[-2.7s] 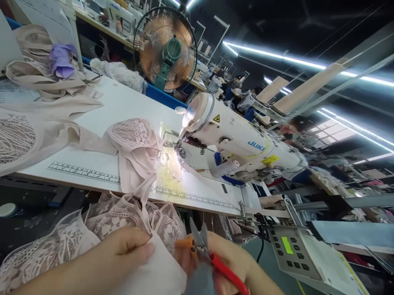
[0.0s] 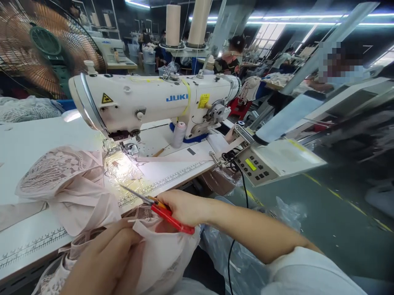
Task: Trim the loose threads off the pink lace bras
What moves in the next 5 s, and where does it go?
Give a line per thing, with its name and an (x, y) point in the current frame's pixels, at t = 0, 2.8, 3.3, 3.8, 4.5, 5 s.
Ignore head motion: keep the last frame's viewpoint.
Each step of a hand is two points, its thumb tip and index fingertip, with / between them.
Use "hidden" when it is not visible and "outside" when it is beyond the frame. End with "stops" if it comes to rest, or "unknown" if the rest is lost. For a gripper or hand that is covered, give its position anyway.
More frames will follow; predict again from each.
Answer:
red and orange scissors: (159, 209) (164, 211) (175, 221) (170, 225) (169, 224) (173, 223)
pink lace bra: (157, 256) hidden (143, 257) (140, 261) (150, 258) (148, 258)
right hand: (156, 233)/(166, 221) (159, 240)/(161, 224) (156, 228)/(164, 223) (152, 229)/(160, 227) (151, 240)/(161, 228) (172, 247)/(181, 230)

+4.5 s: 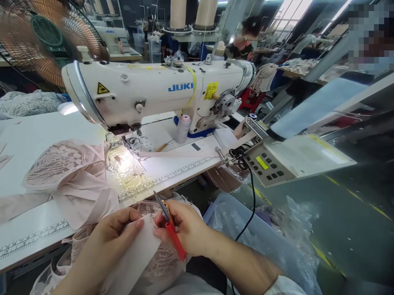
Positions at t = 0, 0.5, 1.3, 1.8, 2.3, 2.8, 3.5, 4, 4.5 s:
red and orange scissors: (169, 224) (174, 222) (176, 227) (173, 227) (172, 226) (169, 213) (177, 245) (181, 226) (196, 220)
pink lace bra: (148, 258) (145, 259) (141, 262) (139, 264) (142, 254) (143, 256) outside (156, 268) (160, 251)
left hand: (142, 217)/(140, 230) (139, 218)/(136, 234) (139, 220)/(139, 231) (136, 218)/(133, 234) (136, 216)/(131, 234) (127, 215)/(128, 226) (93, 257)/(107, 262) (160, 229)/(158, 233) (161, 219)/(157, 226)
right hand: (149, 240)/(161, 227) (171, 247)/(182, 230) (179, 244)/(189, 234) (174, 256)/(186, 234) (168, 256)/(185, 235) (144, 249)/(160, 221) (134, 271)/(154, 255) (167, 242)/(182, 228) (196, 249)/(204, 222)

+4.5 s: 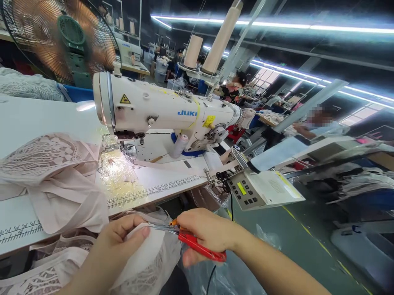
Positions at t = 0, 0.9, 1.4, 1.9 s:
red and orange scissors: (183, 234) (185, 243) (184, 240) (179, 243)
pink lace bra: (151, 261) (149, 268) (148, 272) (144, 290)
right hand: (181, 264)/(191, 236) (179, 271)/(196, 249) (161, 260)/(168, 235) (159, 251)/(166, 240)

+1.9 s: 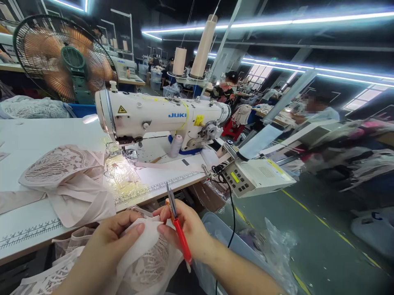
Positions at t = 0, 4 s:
red and orange scissors: (177, 224) (131, 177)
pink lace bra: (148, 258) (92, 259)
right hand: (159, 231)/(165, 222) (131, 181)/(131, 177)

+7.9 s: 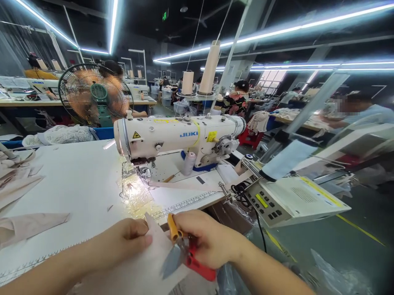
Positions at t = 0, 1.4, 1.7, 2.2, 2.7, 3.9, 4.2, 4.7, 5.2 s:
red and orange scissors: (183, 248) (188, 224) (187, 223) (187, 220) (173, 234) (186, 249) (184, 255) (186, 253) (187, 251)
pink lace bra: (145, 269) (151, 266) (152, 266) (152, 267) (158, 272) (157, 277) (157, 280) (154, 281) (156, 278)
left hand: (156, 236)/(133, 251) (136, 229)/(133, 242) (133, 229)/(128, 243) (131, 229)/(125, 221) (133, 251)/(145, 232) (156, 234)/(153, 252) (151, 232)/(149, 252) (154, 231)/(153, 248) (154, 230)/(152, 248)
right hand: (183, 255)/(186, 248) (168, 227)/(177, 224) (169, 228)/(179, 225) (167, 227)/(174, 220) (158, 234)/(167, 230) (180, 273)/(192, 255) (179, 282)/(193, 260) (180, 282)/(197, 257) (179, 284)/(199, 258)

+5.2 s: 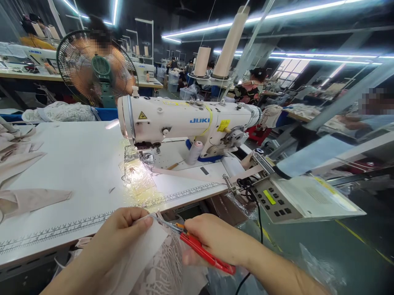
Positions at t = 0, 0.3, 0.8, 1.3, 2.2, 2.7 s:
red and orange scissors: (188, 238) (188, 238) (179, 232) (175, 232) (183, 212) (173, 161)
pink lace bra: (157, 262) (155, 263) (157, 263) (158, 265) (160, 264) (144, 259)
left hand: (156, 217)/(153, 233) (157, 219)/(155, 233) (151, 219)/(146, 221) (148, 216)/(144, 219) (142, 212)/(137, 217) (122, 210)/(121, 198)
right hand: (179, 268)/(200, 245) (180, 254)/(200, 243) (172, 243)/(187, 234) (182, 243)/(182, 234) (174, 223)/(187, 222) (173, 161)/(177, 160)

